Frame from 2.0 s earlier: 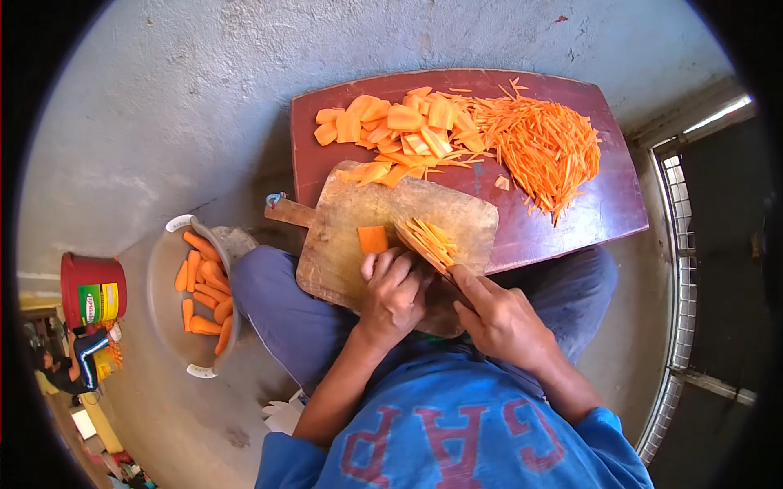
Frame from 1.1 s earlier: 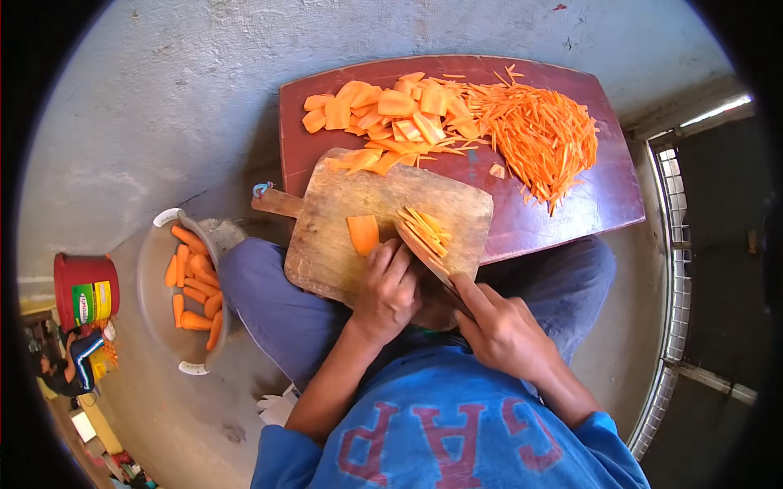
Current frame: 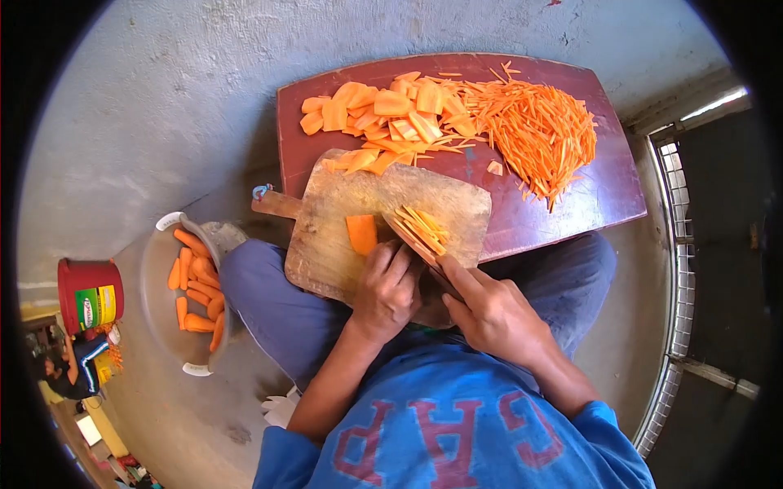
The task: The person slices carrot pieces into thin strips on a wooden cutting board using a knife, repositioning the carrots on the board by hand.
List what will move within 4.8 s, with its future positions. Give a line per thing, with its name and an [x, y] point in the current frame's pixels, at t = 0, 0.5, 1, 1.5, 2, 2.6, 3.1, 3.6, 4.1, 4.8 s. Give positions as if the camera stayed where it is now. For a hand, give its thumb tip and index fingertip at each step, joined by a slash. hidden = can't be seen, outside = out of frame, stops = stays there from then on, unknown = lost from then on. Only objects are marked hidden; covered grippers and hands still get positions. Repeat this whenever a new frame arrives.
kitchen knife: [428, 259] [436, 265] [431, 265] [446, 277] [443, 275] [440, 259] [440, 267] [440, 278] [439, 268] [436, 267]
right hand: [450, 307]/[443, 257] [455, 313]/[450, 266] [455, 313]/[448, 266] [468, 321]/[459, 279] [460, 317]/[454, 274] [464, 304]/[459, 261] [461, 309]/[455, 264] [457, 329]/[458, 284] [460, 317]/[456, 272] [457, 313]/[452, 270]

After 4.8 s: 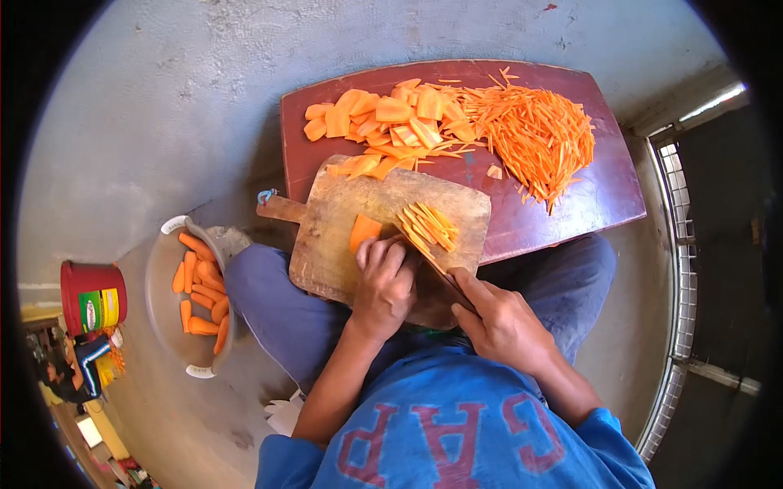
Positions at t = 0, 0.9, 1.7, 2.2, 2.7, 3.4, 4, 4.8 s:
small bunch of carrot strips: [428, 226] [429, 227] [457, 197] stops
left hand: [409, 274]/[415, 254] [411, 263]/[414, 254] [412, 260]/[412, 252] [412, 267]/[419, 246] [411, 270]/[420, 246] [406, 274]/[415, 247] [402, 272]/[412, 249] [398, 255]/[402, 248]

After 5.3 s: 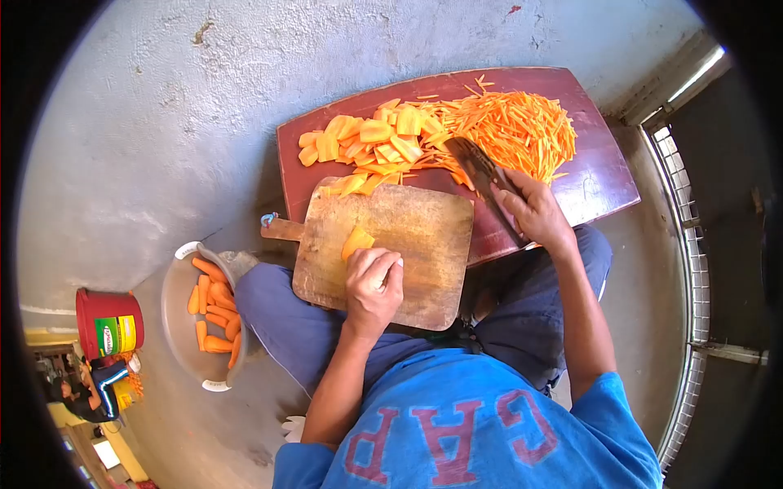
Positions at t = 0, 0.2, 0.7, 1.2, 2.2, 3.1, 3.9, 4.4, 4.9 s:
kitchen knife: [483, 177] [522, 192] [518, 208] [512, 210] [492, 233] [481, 239] [460, 249] [457, 243] [466, 252]
stack of carrot slices: hidden hidden hidden hidden [409, 119] [404, 172] [409, 230] [411, 230] [406, 225]
left hand: [396, 261]/[397, 257] [408, 259]/[408, 252] [491, 169]/[488, 142] [433, 142]/[436, 128] [417, 133]/[405, 106] [417, 183]/[405, 153] [416, 248]/[405, 202] [410, 264]/[400, 210] [423, 270]/[429, 225]
right hand: [498, 193]/[496, 180] [512, 199]/[508, 176] [526, 251]/[511, 216] [532, 252]/[531, 218] [503, 271]/[509, 232] [498, 280]/[501, 241] [483, 289]/[482, 250] [478, 276]/[473, 240] [487, 285]/[486, 248]

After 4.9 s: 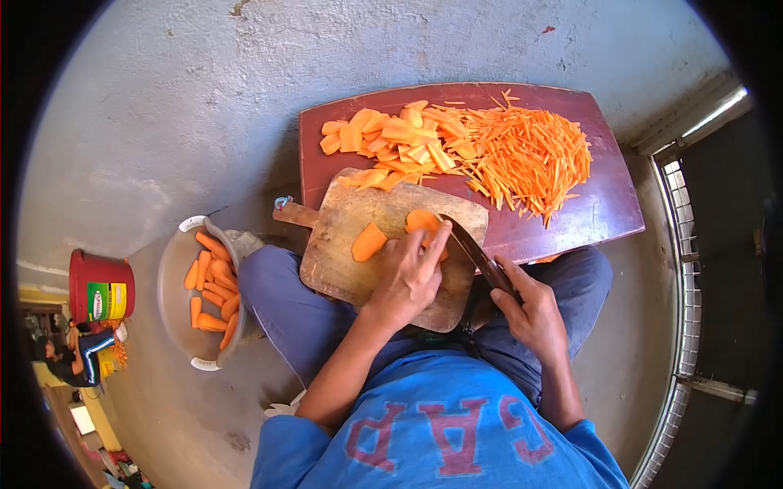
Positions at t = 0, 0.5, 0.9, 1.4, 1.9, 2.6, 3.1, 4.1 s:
kitchen knife: [480, 258] [485, 291] [471, 285] [476, 244] [462, 279] [453, 281] [434, 255] [429, 256]
stack of carrot slices: [423, 225] [425, 226] [425, 226] [426, 229] [418, 254] [412, 245] [417, 245] [421, 246]
small carrot slice: [439, 253] [430, 258] [390, 220] [377, 196] stops
left hand: [434, 271]/[446, 228] [423, 275]/[425, 233] [399, 232]/[397, 188] [425, 252]/[416, 215] [416, 281]/[413, 261] [425, 278]/[432, 258] [421, 282]/[426, 266] [416, 285]/[425, 268]
right hand: [496, 293]/[500, 256] [512, 307]/[499, 284] [500, 309]/[490, 286] [497, 278]/[495, 249] [479, 316]/[476, 280] [471, 328]/[472, 281] [454, 308]/[450, 266] [450, 306]/[446, 262]

